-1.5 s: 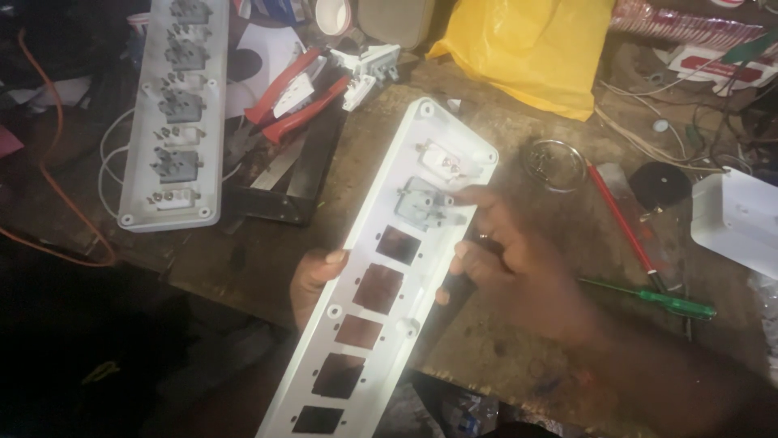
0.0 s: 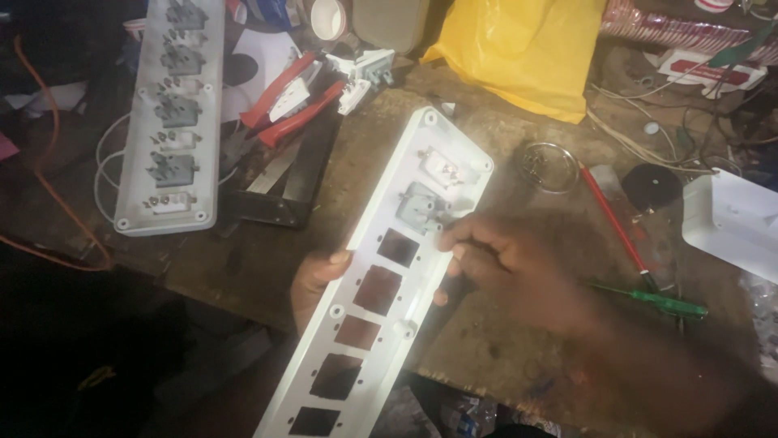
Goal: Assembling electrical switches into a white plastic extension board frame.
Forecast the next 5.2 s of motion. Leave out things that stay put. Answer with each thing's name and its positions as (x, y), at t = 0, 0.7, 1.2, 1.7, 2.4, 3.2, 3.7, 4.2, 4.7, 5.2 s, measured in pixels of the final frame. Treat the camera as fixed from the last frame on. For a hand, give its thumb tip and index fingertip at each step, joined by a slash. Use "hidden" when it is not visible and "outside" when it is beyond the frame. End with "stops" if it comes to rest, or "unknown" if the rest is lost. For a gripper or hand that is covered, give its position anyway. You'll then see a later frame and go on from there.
white extension board frame with empty cutouts: (371, 298) (383, 299) (380, 298) (377, 300) (378, 303) (378, 303) (373, 314) (382, 314) stops
left hand: (333, 267)/(370, 261) (360, 257)/(434, 218) (359, 259)/(441, 228) (362, 259)/(428, 206) (368, 260)/(425, 203) (373, 258)/(440, 210) (385, 276)/(443, 208) (410, 287)/(445, 220) stops
right hand: (462, 254)/(443, 235) (582, 165)/(573, 156) (574, 179)/(576, 168) (559, 165)/(571, 162) (569, 171)/(573, 171) (553, 161)/(561, 154) (471, 226)/(463, 214) (463, 234)/(457, 237) (461, 231)/(463, 231) (460, 229)/(472, 234)

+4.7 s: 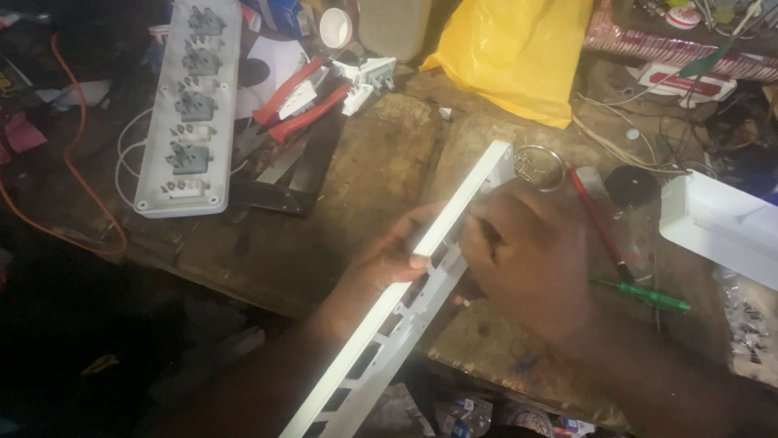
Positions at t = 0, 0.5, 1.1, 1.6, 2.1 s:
left hand: (427, 264)/(455, 212) (427, 266)/(458, 214) (409, 258)/(450, 202) stops
right hand: (473, 218)/(475, 217) (472, 215)/(483, 220) (474, 221)/(470, 199) stops

